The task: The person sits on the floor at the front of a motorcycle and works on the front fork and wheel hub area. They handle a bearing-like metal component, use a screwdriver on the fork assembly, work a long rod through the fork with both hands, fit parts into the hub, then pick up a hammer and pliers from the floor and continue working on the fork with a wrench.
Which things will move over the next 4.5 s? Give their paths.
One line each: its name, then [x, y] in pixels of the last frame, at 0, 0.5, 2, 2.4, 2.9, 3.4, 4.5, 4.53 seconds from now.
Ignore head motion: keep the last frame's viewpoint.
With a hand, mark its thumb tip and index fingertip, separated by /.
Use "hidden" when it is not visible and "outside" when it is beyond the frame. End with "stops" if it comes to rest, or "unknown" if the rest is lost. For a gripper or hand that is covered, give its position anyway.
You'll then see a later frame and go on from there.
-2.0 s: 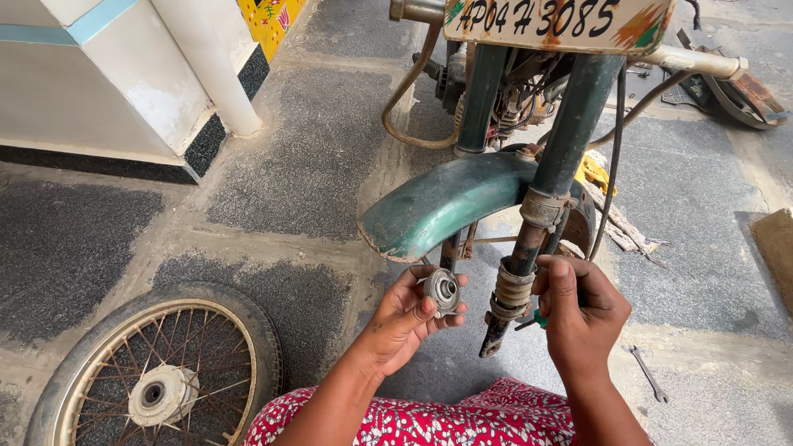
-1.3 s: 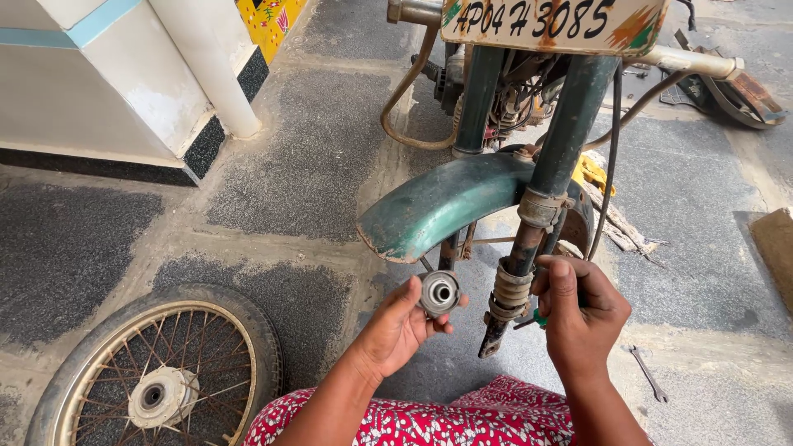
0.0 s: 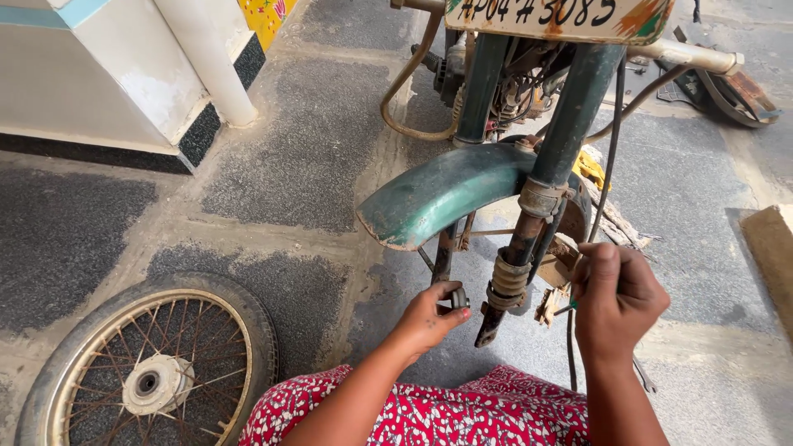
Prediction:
round metal bearing part: [457, 299] [463, 297] [410, 285] [421, 308] [454, 307] [453, 296] [450, 288] [450, 288]
green-handled screwdriver: [571, 306] [569, 317] hidden hidden [435, 369] [427, 353] [429, 345] [430, 344]
motorcycle front fork with green fender: [493, 177] [493, 177] [493, 177] [493, 177] [493, 177] [505, 189] [499, 197] [500, 196]
left hand: [469, 313]/[462, 288] [472, 310]/[471, 287] [417, 297]/[413, 268] [421, 306]/[414, 286] [418, 263]/[411, 256] [434, 256]/[441, 261] [431, 263]/[434, 264] [430, 264]/[433, 265]
right hand: [603, 244]/[583, 253] [590, 243]/[572, 251] [450, 292]/[453, 274] [406, 324]/[424, 285] [432, 305]/[465, 300] [433, 297]/[467, 288] [429, 287]/[461, 273] [429, 287]/[460, 272]

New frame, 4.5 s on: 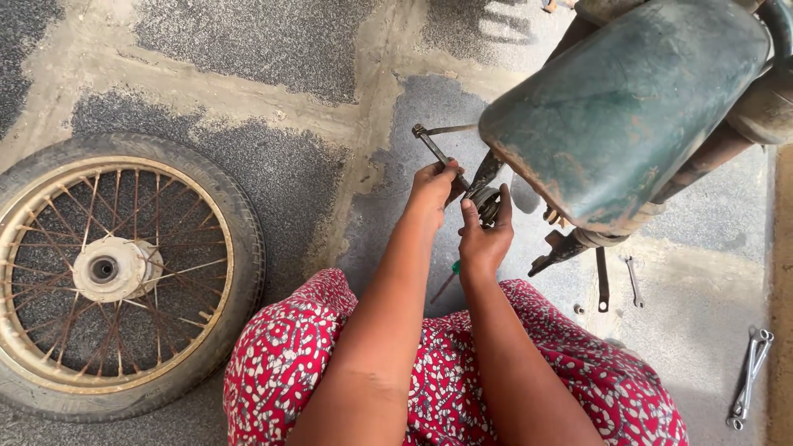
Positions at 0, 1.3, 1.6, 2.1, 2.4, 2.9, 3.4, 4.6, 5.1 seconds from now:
round metal bearing part: [488, 206] [490, 216] [493, 215] [492, 222] [489, 220] [495, 221] [496, 218] [476, 213] [474, 213]
green-handled screwdriver: [455, 269] [472, 276] [469, 274] [482, 284] [483, 285] [483, 284] [501, 283] [500, 270] [497, 271]
long steel axle rod: [442, 156] [428, 202] [432, 213] [434, 216] [432, 215] [433, 214] [425, 216] [420, 200] [417, 198]
motorcycle front fork with green fender: [647, 99] [732, 94] [755, 101] outside outside outside [792, 119] [709, 101] [695, 97]
left hand: [456, 165]/[459, 166] [440, 193]/[432, 193] [395, 189]/[352, 204] [371, 196]/[375, 179] [372, 197]/[373, 179] [382, 182]/[394, 205] [400, 193]/[374, 206] [399, 165]/[377, 178] [399, 163]/[378, 180]
right hand: [464, 203]/[504, 186] [516, 210]/[497, 196] [517, 210]/[494, 198] [510, 207]/[489, 213] [506, 206]/[488, 218] [517, 197]/[484, 212] [474, 220]/[476, 211] [454, 227]/[456, 209] [454, 225]/[458, 207]

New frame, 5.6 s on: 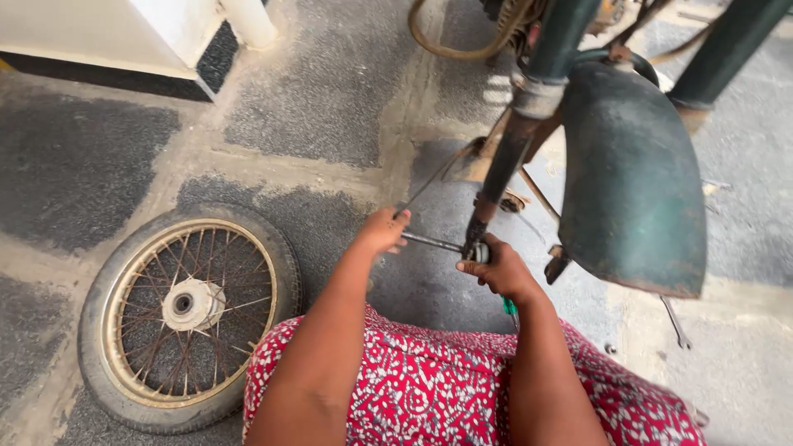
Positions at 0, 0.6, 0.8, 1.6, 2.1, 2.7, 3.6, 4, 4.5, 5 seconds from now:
round metal bearing part: [481, 253] [503, 251] [489, 258] [486, 268] [474, 274] [460, 282] stops
green-handled screwdriver: [509, 307] hidden hidden hidden [478, 298] stops
long steel axle rod: [432, 242] [441, 240] [445, 238] [439, 243] [439, 243] [427, 245] [428, 261] [443, 264] [445, 260] [433, 260]
motorcycle front fork with green fender: [603, 134] [599, 127] [605, 125] [599, 136] [599, 136] [599, 136] [580, 134] [570, 134] [593, 136] [591, 137]
left hand: [410, 214]/[408, 222] [473, 248]/[388, 201] [482, 254]/[398, 196] [455, 233]/[391, 178] [387, 218]/[369, 199] [392, 205]/[377, 232] [385, 226]/[385, 256] [410, 227]/[410, 256] [408, 227]/[399, 252] [388, 222]/[379, 249]
right hand: [457, 267]/[472, 249] [476, 264]/[499, 245] [466, 275]/[483, 249] [470, 282]/[488, 262] [461, 287]/[459, 278] [502, 235]/[498, 227] [460, 214]/[474, 184] [459, 209]/[474, 181] [450, 216]/[464, 185] [445, 221]/[458, 187]

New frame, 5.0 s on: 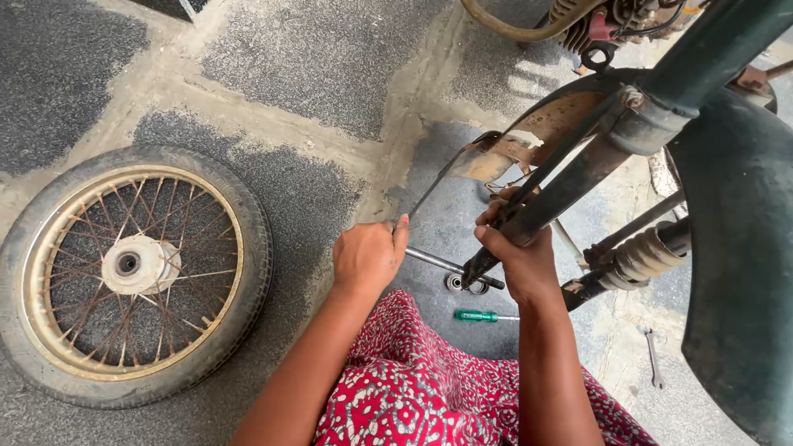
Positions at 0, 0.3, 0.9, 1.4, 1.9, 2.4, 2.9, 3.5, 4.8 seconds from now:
long steel axle rod: [446, 265] [447, 267] [447, 262] [447, 260] [489, 278] [496, 275] [492, 272] [455, 260] [446, 258]
motorcycle front fork with green fender: [712, 186] [710, 185] [708, 180] [716, 179] [711, 177] [707, 178] [704, 174] [705, 178] [647, 173]
left hand: [406, 219]/[388, 246] [419, 226]/[407, 258] [427, 229]/[410, 246] [422, 223]/[406, 244] [476, 244]/[456, 262] [464, 252]/[442, 269] [455, 253]/[441, 264] [423, 237]/[413, 242] [436, 248]/[421, 250]

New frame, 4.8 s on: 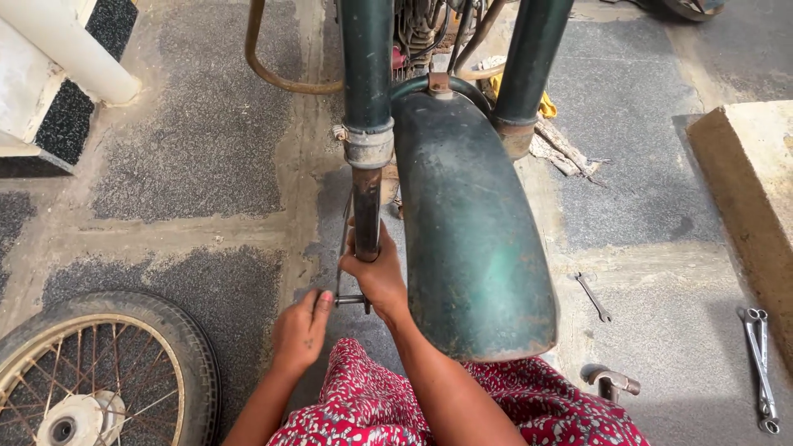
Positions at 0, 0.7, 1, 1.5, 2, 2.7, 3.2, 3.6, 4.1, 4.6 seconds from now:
long steel axle rod: [351, 299] [351, 293] [356, 292] [356, 294] [376, 293] [381, 292] [380, 298] [369, 310] [370, 318] [376, 316]
motorcycle front fork with green fender: [444, 171] [448, 156] [450, 156] [459, 158] [455, 157] [460, 153] [460, 153] [460, 153] [460, 153] [490, 158]
left hand: [329, 295]/[324, 301] [291, 288]/[289, 304] [297, 285]/[292, 300] [298, 286]/[299, 296] [329, 286]/[324, 299] [331, 287]/[323, 303] [338, 298]/[328, 300] [328, 326]/[317, 309] [326, 335]/[315, 318] [341, 333]/[331, 333]
right hand: [339, 260]/[349, 224] [359, 249]/[375, 210] [367, 252]/[368, 221] [364, 261]/[360, 240] [363, 260]/[360, 241] [415, 273]/[399, 257] [425, 302]/[415, 288] [473, 284]/[467, 275] [458, 309]/[455, 307] [449, 300]/[439, 293]

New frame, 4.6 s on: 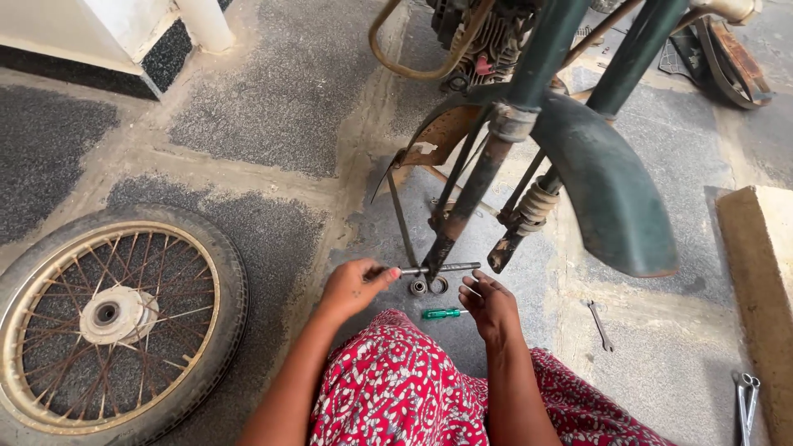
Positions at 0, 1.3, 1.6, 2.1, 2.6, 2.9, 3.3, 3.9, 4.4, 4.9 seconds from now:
long steel axle rod: [428, 269] [424, 266] [418, 258] [409, 240] [406, 238] [414, 241] [422, 244] [412, 244] [411, 245] [415, 252]
motorcycle front fork with green fender: [565, 152] [556, 150] [537, 141] [484, 136] [499, 139] [506, 146] [527, 149] [527, 156] [530, 157] [544, 165]
left hand: [397, 273]/[382, 276] [390, 268]/[375, 266] [379, 251]/[365, 253] [375, 219]/[362, 220] [383, 226]/[371, 230] [381, 221]/[373, 222] [384, 220]/[375, 224] [386, 214]/[372, 240] [379, 221]/[373, 237] [376, 221]/[369, 239]
right hand: [484, 281]/[474, 274] [480, 265]/[467, 265] [475, 264]/[460, 266] [455, 263]/[449, 264] [433, 259]/[436, 268] [465, 248]/[459, 234] [451, 228]/[454, 206] [468, 233]/[476, 218] [441, 211]/[459, 197] [424, 202]/[441, 189]

